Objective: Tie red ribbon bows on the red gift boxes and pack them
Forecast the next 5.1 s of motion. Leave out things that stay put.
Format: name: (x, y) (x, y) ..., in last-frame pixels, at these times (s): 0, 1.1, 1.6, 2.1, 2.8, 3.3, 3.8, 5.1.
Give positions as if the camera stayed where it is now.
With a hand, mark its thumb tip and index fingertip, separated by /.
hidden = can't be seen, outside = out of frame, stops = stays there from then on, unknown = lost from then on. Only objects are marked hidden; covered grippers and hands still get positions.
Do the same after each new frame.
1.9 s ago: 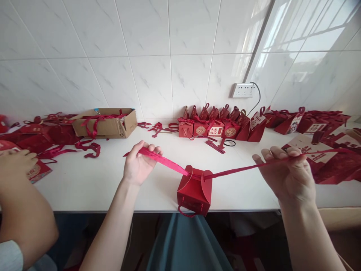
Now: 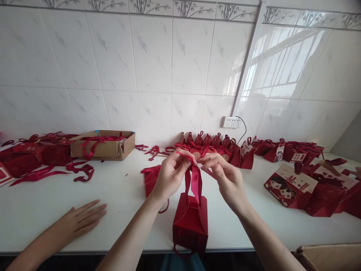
red satin ribbon: (194, 170) (198, 165) (195, 197) (195, 208) (195, 208) (195, 208) (195, 211) (193, 202)
left hand: (193, 157)/(195, 160) (192, 166)/(193, 165) (157, 185)/(155, 188) (170, 200)/(173, 193) (180, 205)/(178, 208) (180, 197)/(174, 211) (176, 203)/(169, 217) (184, 205)/(185, 209)
right hand: (208, 167)/(200, 171) (209, 158)/(216, 151) (252, 196)/(264, 188) (226, 213)/(224, 218) (210, 208)/(215, 223) (210, 208)/(217, 222) (213, 212)/(221, 226) (199, 203)/(201, 202)

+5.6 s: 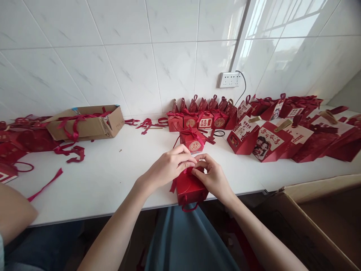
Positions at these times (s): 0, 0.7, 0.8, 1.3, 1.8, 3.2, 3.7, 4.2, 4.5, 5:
red satin ribbon: (188, 169) (188, 170) (187, 170) (189, 171) (190, 170) (190, 177) (187, 178) (188, 180) (189, 179) (184, 179)
left hand: (191, 161)/(196, 165) (184, 171)/(186, 174) (184, 173)/(186, 176) (190, 175)/(191, 176) (189, 170)/(191, 180) (177, 174)/(176, 182) (178, 183)/(178, 189) (175, 180)/(174, 188) (174, 179)/(174, 181) (179, 180)/(178, 183)
right hand: (192, 168)/(195, 162) (191, 167)/(197, 168) (192, 169)/(197, 170) (195, 170)/(199, 174) (197, 169)/(199, 176) (209, 176)/(200, 177) (193, 178)/(203, 191) (199, 176)/(206, 186) (206, 170)/(213, 182) (190, 181)/(186, 180)

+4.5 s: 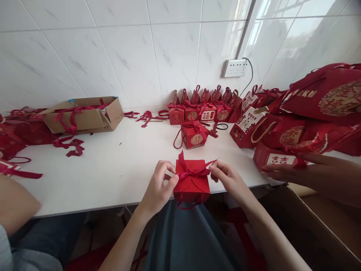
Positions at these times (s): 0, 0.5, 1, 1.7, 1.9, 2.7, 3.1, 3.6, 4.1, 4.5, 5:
red gift box with cord handles: (191, 181) (190, 183) (190, 183) (190, 183) (190, 183) (191, 182) (191, 182) (192, 183) (192, 184) (190, 183) (177, 181)
red satin ribbon: (191, 173) (185, 173) (185, 173) (185, 174) (185, 173) (190, 173) (190, 174) (191, 176) (191, 176) (189, 172) (177, 172)
left hand: (175, 174)/(175, 175) (180, 174)/(179, 178) (178, 182)/(182, 174) (182, 172)/(178, 179) (182, 170)/(180, 176) (180, 171)/(179, 181) (178, 170)/(173, 181) (178, 171)/(169, 182) (179, 173)/(170, 182) (177, 174)/(172, 170) (154, 163)/(146, 153)
right hand: (209, 165)/(215, 177) (192, 175)/(188, 174) (192, 174)/(189, 174) (193, 173)/(189, 175) (193, 173)/(189, 176) (205, 170)/(211, 181) (206, 171)/(213, 184) (208, 172)/(214, 184) (211, 171)/(215, 181) (220, 168)/(218, 178) (220, 169)/(208, 175)

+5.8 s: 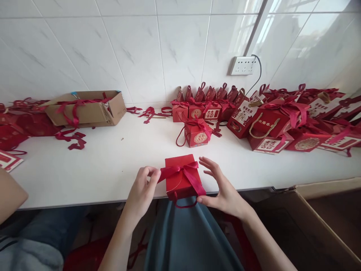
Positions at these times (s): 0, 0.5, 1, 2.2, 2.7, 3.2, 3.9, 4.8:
left hand: (160, 167)/(159, 175) (178, 192)/(179, 209) (148, 192)/(149, 201) (180, 169)/(181, 171) (181, 170)/(181, 173) (171, 160)/(171, 162) (171, 163)/(170, 169) (172, 163)/(167, 174)
right hand: (196, 199)/(200, 158) (186, 193)/(197, 152) (206, 188)/(205, 166) (198, 196)/(208, 208) (201, 202)/(215, 213) (197, 168)/(196, 167) (196, 156)/(193, 158) (199, 170)/(206, 180)

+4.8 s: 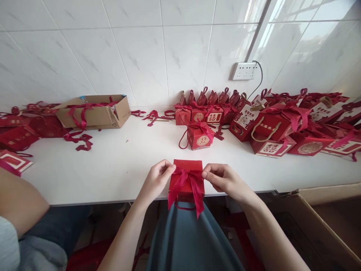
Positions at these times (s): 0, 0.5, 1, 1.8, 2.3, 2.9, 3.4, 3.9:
red gift box with cord handles: (187, 181) (188, 181) (188, 181) (189, 180) (192, 174) (197, 176) (212, 172) (275, 157)
red satin ribbon: (187, 174) (188, 174) (188, 173) (190, 174) (197, 176) (203, 179) (213, 170) hidden
left hand: (175, 165)/(171, 175) (173, 164)/(165, 177) (174, 168)/(166, 180) (175, 167)/(172, 174) (194, 189)/(199, 189) (197, 196)/(205, 197) (180, 165)/(179, 168) (197, 172)/(197, 173)
right hand: (202, 171)/(209, 181) (203, 161)/(208, 170) (200, 165)/(209, 178) (204, 207)/(203, 160) (193, 193)/(212, 156) (197, 195)/(219, 157) (217, 189)/(236, 153) (295, 160)/(247, 149)

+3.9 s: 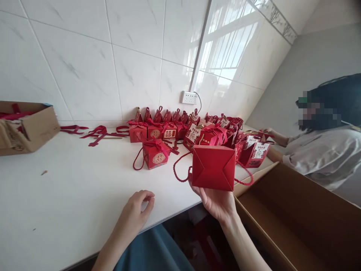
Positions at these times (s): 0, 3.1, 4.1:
red gift box with round gold emblem and bow: (156, 154) (156, 154) (158, 177)
left hand: (153, 197)/(154, 199) (153, 202)/(155, 204) (122, 197)/(122, 194)
right hand: (224, 168)/(196, 164) (212, 174)/(216, 172) (179, 165)/(163, 166)

